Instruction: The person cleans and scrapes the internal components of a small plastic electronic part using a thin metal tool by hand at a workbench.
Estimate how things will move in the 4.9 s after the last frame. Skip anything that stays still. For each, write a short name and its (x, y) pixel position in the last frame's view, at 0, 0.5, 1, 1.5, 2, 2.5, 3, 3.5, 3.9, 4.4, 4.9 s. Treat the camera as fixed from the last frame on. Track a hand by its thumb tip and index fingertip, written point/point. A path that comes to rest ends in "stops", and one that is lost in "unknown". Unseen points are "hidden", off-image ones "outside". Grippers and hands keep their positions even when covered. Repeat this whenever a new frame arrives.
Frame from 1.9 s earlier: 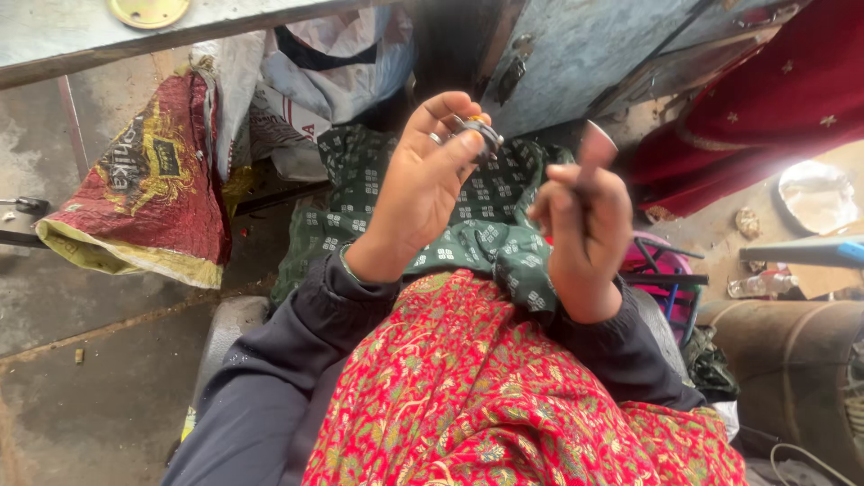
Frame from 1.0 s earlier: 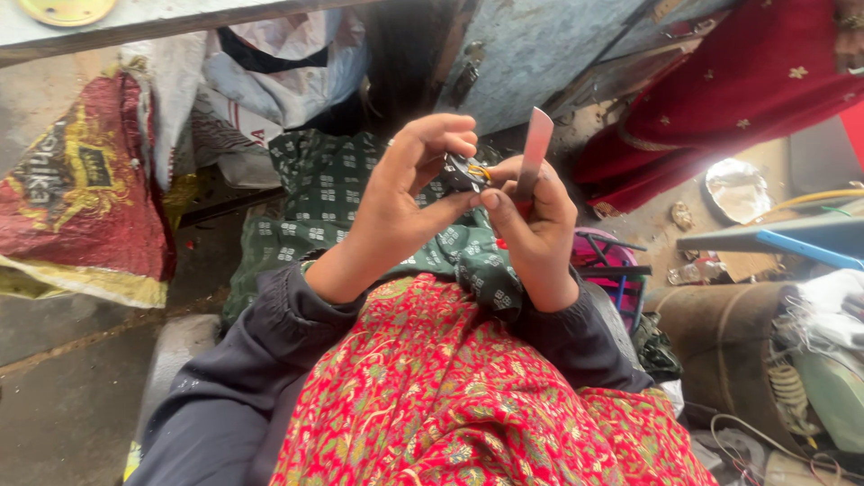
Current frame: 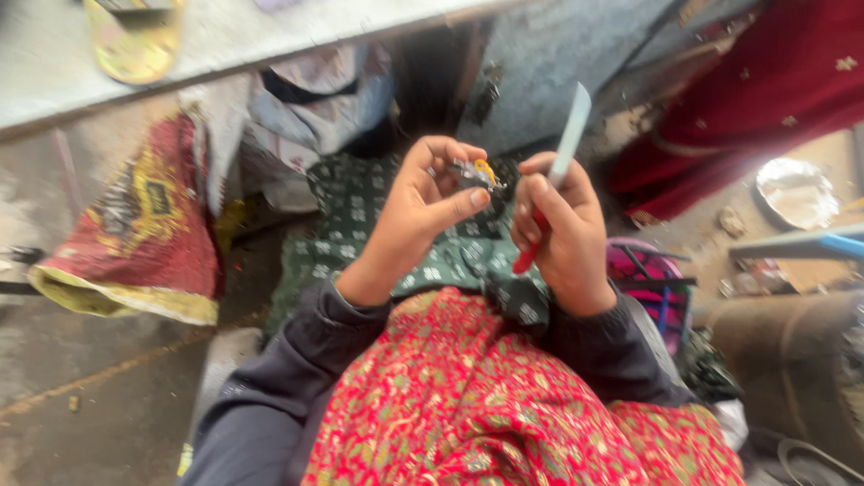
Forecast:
small black rotary switch with yellow wire: (475, 177) (478, 173) (483, 198) (492, 216) (494, 212) (498, 210) (497, 206) (465, 162) (468, 162) (481, 191) (399, 161)
knife with red handle: (552, 185) (540, 196) (532, 207) (544, 214) (542, 211) (538, 207) (527, 207) (541, 198) (514, 195) (525, 201) (469, 230)
left hand: (481, 198)/(468, 159) (469, 181)/(476, 151) (481, 209)/(480, 176) (491, 237)/(485, 199) (495, 235)/(483, 196) (503, 235)/(495, 194) (507, 231)/(497, 189) (475, 184)/(479, 138) (476, 185)/(467, 152) (453, 155)/(488, 153) (371, 133)/(384, 142)
right hand: (538, 183)/(529, 176) (543, 194)/(533, 184) (479, 233)/(523, 198) (480, 229)/(530, 209) (479, 226)/(531, 209) (477, 227)/(517, 208) (487, 218)/(519, 207) (504, 201)/(521, 185) (485, 214)/(497, 171) (502, 202)/(501, 169) (468, 222)/(453, 196)

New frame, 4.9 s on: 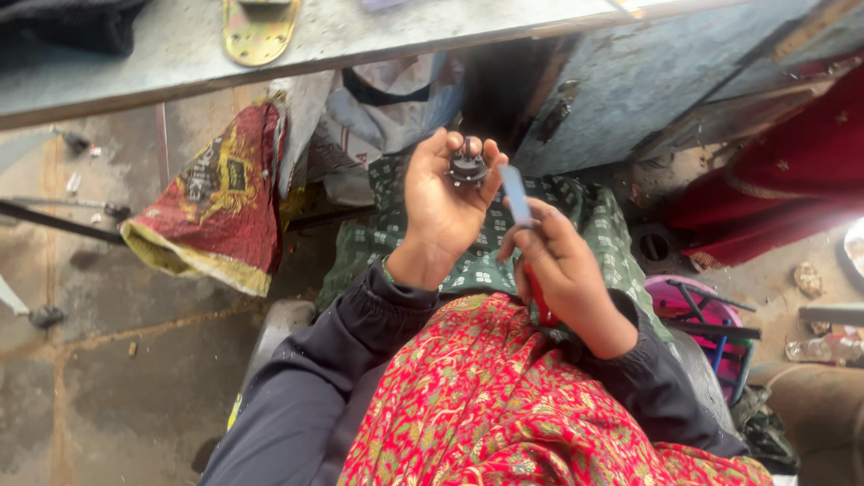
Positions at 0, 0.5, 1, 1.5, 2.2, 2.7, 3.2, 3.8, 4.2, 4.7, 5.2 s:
small black rotary switch with yellow wire: (467, 166) (458, 165) (462, 173) (467, 188) (455, 172) (457, 177) (467, 186) (466, 204) (460, 200) (473, 205) (468, 210)
knife with red handle: (527, 240) (506, 252) (506, 257) (518, 257) (523, 246) (524, 245) (523, 243) (524, 260) (515, 260) (528, 259) (533, 254)
left hand: (445, 136)/(456, 146) (432, 132)/(449, 135) (447, 126)/(469, 129) (476, 148)/(496, 134) (432, 130)/(451, 128) (456, 140)/(459, 119) (466, 160)/(476, 126) (475, 184)/(480, 137) (460, 183)/(454, 124) (463, 205)/(472, 133) (467, 201)/(477, 134)
right hand: (526, 232)/(515, 206) (500, 246)/(492, 195) (498, 253)/(489, 203) (507, 259)/(489, 212) (516, 241)/(508, 189) (511, 243)/(502, 194) (513, 248)/(508, 196) (526, 267)/(501, 224) (519, 270)/(497, 224) (531, 285)/(507, 231) (537, 281)/(512, 223)

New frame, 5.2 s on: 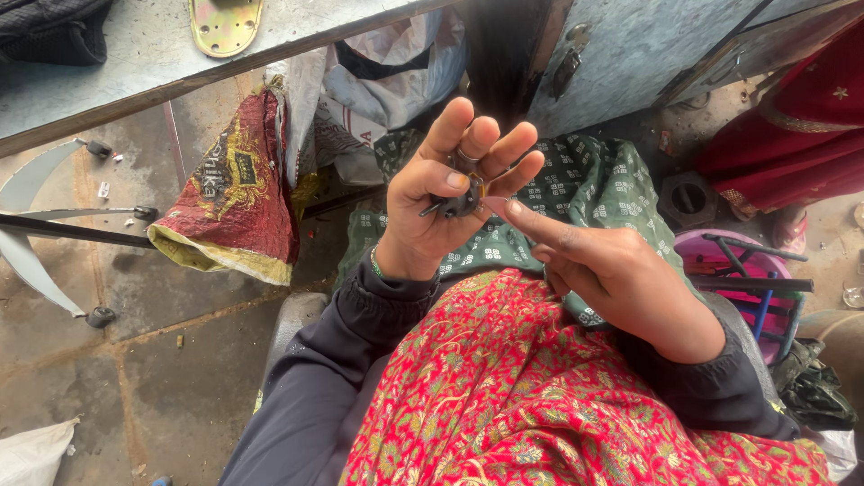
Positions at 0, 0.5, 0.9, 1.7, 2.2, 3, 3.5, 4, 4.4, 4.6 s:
small black rotary switch with yellow wire: (458, 197) (461, 201) (460, 214) (476, 172) (500, 159) (480, 159) (494, 150) (536, 141) (536, 138) (534, 146)
knife with red handle: (535, 236) (536, 237) (523, 257) (554, 220) (564, 213) (554, 227) (561, 213) (575, 208) stops
left hand: (459, 185)/(457, 114) (463, 191)/(469, 135) (463, 201)/(470, 141) (443, 128)/(472, 114) (472, 150)/(496, 122) (463, 168)/(479, 120) (480, 153)/(495, 100) (507, 157)/(523, 97) (530, 180)/(522, 114) (525, 182)/(508, 127)
right hand: (543, 264)/(509, 205) (541, 266)/(510, 206) (528, 274)/(497, 223) (533, 227)/(540, 154) (561, 222)/(571, 156) (547, 228)/(546, 171) (557, 215)/(560, 151) (566, 203)/(570, 140) (567, 205)/(574, 146) (570, 206)/(578, 145)

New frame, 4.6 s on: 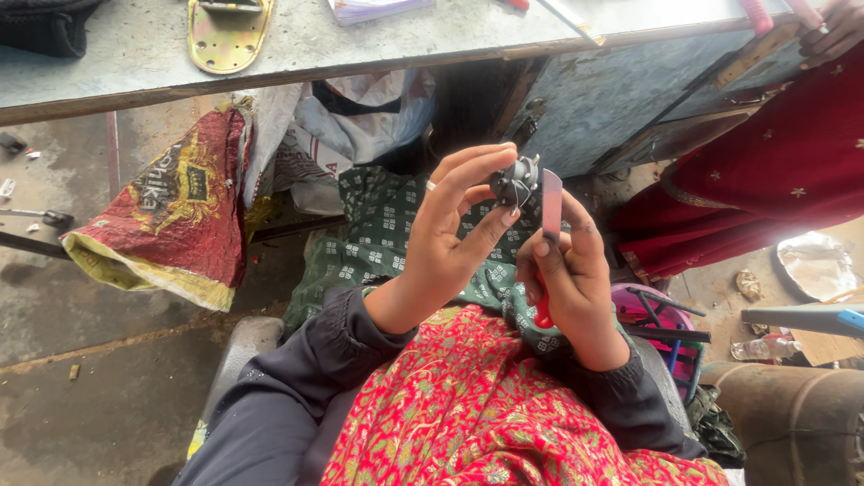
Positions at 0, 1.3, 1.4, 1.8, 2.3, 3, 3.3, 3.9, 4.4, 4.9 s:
small black rotary switch with yellow wire: (518, 184) (456, 176) (459, 178) (468, 184) (485, 186) (491, 179) (493, 185) (536, 229) (537, 224) (546, 236)
knife with red handle: (551, 239) (542, 232) (542, 231) (543, 227) hidden hidden hidden (508, 275) stops
left hand: (512, 213)/(505, 163) (466, 183)/(473, 136) (467, 186)/(472, 137) (437, 174)/(468, 132) (455, 182)/(487, 141) (475, 194)/(492, 140) (484, 201)/(494, 148) (527, 248)/(535, 202) (532, 245)/(538, 202) (543, 266)/(548, 205)
right hand: (542, 240)/(550, 188) (532, 232)/(538, 185) (532, 234)/(540, 187) (530, 235)/(533, 190) (460, 281)/(465, 266) (468, 271)/(469, 262) (467, 268)/(468, 255) (545, 258)/(550, 204) (563, 237)/(547, 211) (592, 230)/(555, 217)

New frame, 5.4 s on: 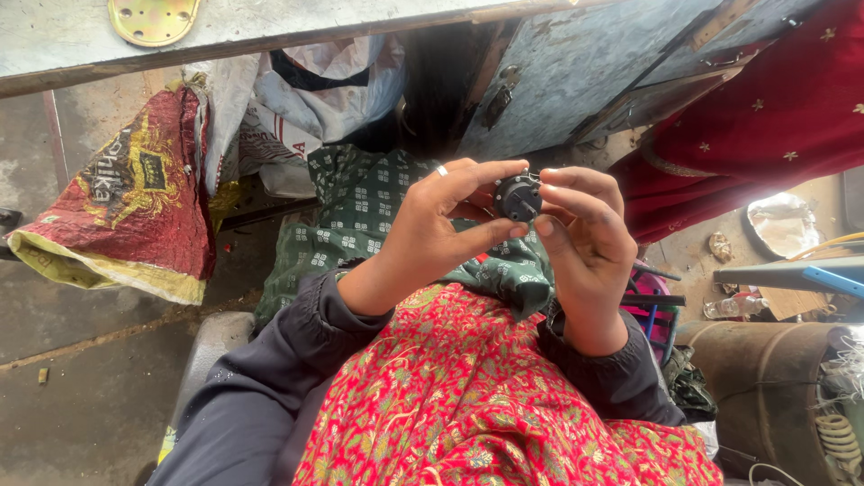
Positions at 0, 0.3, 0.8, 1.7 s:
small black rotary switch with yellow wire: (520, 197) (521, 205) (520, 247) (521, 211)
left hand: (518, 231)/(525, 164) (519, 238)/(528, 167) (510, 273)/(533, 210) (511, 213)/(515, 185)
right hand: (539, 220)/(552, 187) (536, 231)/(554, 200) (523, 277)/(555, 231) (535, 219)/(546, 195)

